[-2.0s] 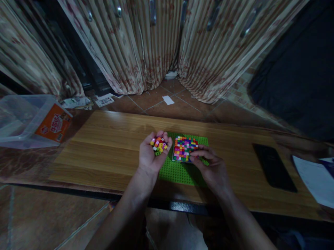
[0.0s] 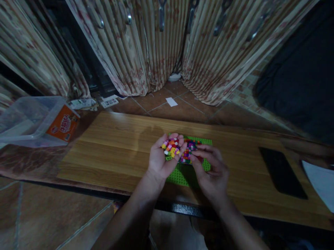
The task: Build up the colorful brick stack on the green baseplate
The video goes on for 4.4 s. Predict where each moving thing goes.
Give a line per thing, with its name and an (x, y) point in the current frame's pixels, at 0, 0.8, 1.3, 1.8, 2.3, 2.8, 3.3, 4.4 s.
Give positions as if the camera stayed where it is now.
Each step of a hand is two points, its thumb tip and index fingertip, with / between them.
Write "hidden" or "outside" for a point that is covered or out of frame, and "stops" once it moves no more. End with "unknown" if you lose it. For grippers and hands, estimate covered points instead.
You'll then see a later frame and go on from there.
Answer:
handful of small colorful bricks: (171, 149) (174, 151) (176, 152) (176, 152) (164, 146) stops
small pink brick: hidden (182, 153) (183, 154) (192, 153) (203, 150) (201, 152) (191, 153) (191, 155)
small purple brick: hidden hidden hidden (184, 154) (171, 145) (169, 145) stops
left hand: (168, 135)/(175, 136) (171, 137)/(179, 137) (173, 139)/(181, 138) (173, 140)/(181, 138) (160, 134)/(165, 132) stops
right hand: (194, 157)/(192, 154) (184, 157)/(182, 153) (185, 157)/(184, 152) (191, 157)/(191, 155) (208, 150)/(206, 148) (202, 154)/(202, 151) (196, 159)/(190, 155) (193, 158)/(193, 156)

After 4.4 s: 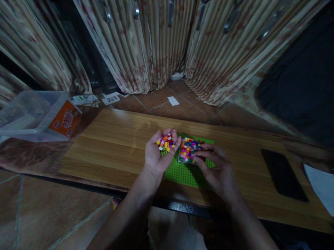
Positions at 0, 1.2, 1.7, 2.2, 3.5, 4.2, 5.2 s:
handful of small colorful bricks: (165, 144) (166, 145) (166, 144) (165, 145) (176, 149) (175, 149) (164, 142)
small purple brick: (171, 143) (172, 144) (171, 144) (171, 144) (188, 151) (197, 150) (191, 155)
left hand: (161, 132)/(168, 132) (162, 132)/(168, 132) (162, 132)/(168, 132) (161, 132)/(167, 132) (173, 136)/(183, 135) (172, 136)/(180, 134) (159, 131)/(166, 129)
right hand: (196, 158)/(195, 156) (198, 156)/(196, 156) (197, 155)/(196, 155) (198, 154)/(196, 154) (189, 156)/(188, 148) (198, 154)/(196, 150) (194, 158)/(191, 157)

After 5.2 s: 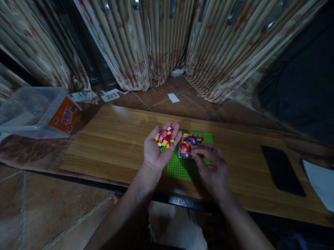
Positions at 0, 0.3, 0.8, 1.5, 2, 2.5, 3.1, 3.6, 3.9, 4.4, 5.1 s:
handful of small colorful bricks: (164, 138) (164, 138) (163, 138) (162, 138) (162, 138) (162, 139) (163, 139) (168, 140) (174, 144) (178, 147) (178, 148)
left hand: (159, 127)/(167, 125) (159, 127)/(166, 124) (158, 127)/(164, 124) (158, 127)/(164, 124) (157, 126)/(165, 125) (157, 126)/(165, 125) (158, 127)/(166, 125) (165, 129)/(172, 127) (171, 131)/(181, 129) (176, 135)/(185, 132) (176, 135)/(184, 132)
right hand: (194, 154)/(191, 153) (192, 154)/(190, 150) (192, 157)/(187, 151) (194, 154)/(192, 151) (199, 153)/(195, 150) (194, 155)/(191, 153) (194, 153)/(194, 150) (196, 153)/(195, 150) (190, 155)/(187, 147) (186, 153)/(184, 152) (190, 154)/(185, 151)

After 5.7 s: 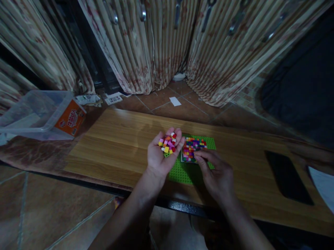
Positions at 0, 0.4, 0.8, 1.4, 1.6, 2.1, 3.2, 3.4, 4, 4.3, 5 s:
handful of small colorful bricks: (168, 144) (167, 144) (167, 144) (172, 146) (177, 149) (182, 153) (181, 154) (179, 153) (173, 152) (176, 155) (174, 156)
small white brick: hidden hidden hidden (177, 137) (184, 139) (191, 143) (191, 147) (197, 144) (187, 144) (186, 140) (176, 141)
small yellow brick: hidden hidden hidden hidden hidden (189, 146) (187, 147) (192, 143) (183, 144) (182, 141) (174, 141)
left hand: (164, 133)/(170, 130) (163, 132)/(170, 129) (163, 132)/(171, 130) (168, 134)/(176, 132) (173, 136)/(183, 134) (180, 139)/(193, 136) (181, 140)/(192, 135) (177, 139)/(186, 136) (172, 139)/(177, 142) (177, 140)/(181, 145) (173, 139)/(175, 147)
right hand: (197, 158)/(193, 155) (195, 157)/(193, 156) (197, 156)/(195, 155) (198, 156)/(196, 154) (200, 155)/(198, 148) (195, 149)/(193, 142) (192, 150)/(189, 144) (197, 147)/(195, 144) (188, 147)/(187, 143) (186, 143)/(186, 141) (176, 141)/(176, 143)

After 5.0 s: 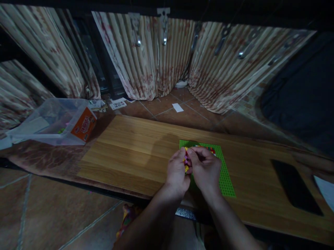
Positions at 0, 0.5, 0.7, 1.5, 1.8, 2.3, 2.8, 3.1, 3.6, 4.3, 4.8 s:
handful of small colorful bricks: (187, 163) (177, 156) (176, 157) (178, 157) (180, 157) (189, 163) (192, 164) (190, 163) (177, 157) stops
small white brick: (189, 149) (206, 151) (203, 159) (202, 163) (201, 162) hidden hidden hidden hidden hidden hidden
small red brick: hidden (179, 149) (178, 148) (180, 148) (182, 149) (195, 153) (196, 153) (198, 153) (195, 159) (201, 157) (200, 159)
small yellow brick: (186, 149) (178, 144) (177, 144) (180, 144) (182, 144) (193, 148) (195, 149) (192, 149) (179, 144) stops
left hand: (186, 147)/(187, 154) (177, 145)/(179, 148) (176, 145)/(178, 147) (178, 145)/(180, 148) (181, 146)/(183, 148) (191, 148)/(192, 153) (193, 148)/(194, 156) (190, 147)/(192, 154) (178, 142)/(181, 146) stops
right hand: (189, 149)/(188, 151) (208, 152)/(206, 149) (205, 162)/(202, 160) (203, 164)/(200, 165) (203, 165)/(199, 167) (201, 156)/(199, 154) (200, 154)/(195, 153) (201, 155)/(196, 153) (201, 164)/(194, 164) (205, 160)/(202, 159) (201, 161)/(200, 161)

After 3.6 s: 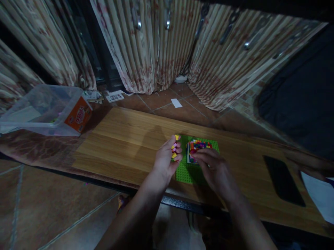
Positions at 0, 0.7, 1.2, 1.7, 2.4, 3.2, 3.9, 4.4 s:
handful of small colorful bricks: (174, 151) (174, 151) (175, 151) (179, 154) (187, 161) (186, 162) (184, 165) (185, 165)
small yellow brick: (177, 138) (177, 137) (178, 138) (183, 141) (196, 148) (198, 150) (193, 158) (193, 159)
left hand: (175, 135)/(178, 139) (175, 135)/(178, 139) (176, 135)/(179, 139) (181, 137)/(184, 142) (196, 146)/(194, 153) (196, 149)/(196, 157) (193, 156)/(190, 163) (194, 158)/(191, 165)
right hand: (197, 158)/(190, 158) (202, 153)/(199, 153) (198, 155)/(196, 155) (202, 151)/(199, 150) (198, 151)/(193, 146) (200, 155)/(196, 149) (197, 161)/(192, 155) (197, 162)/(193, 158)

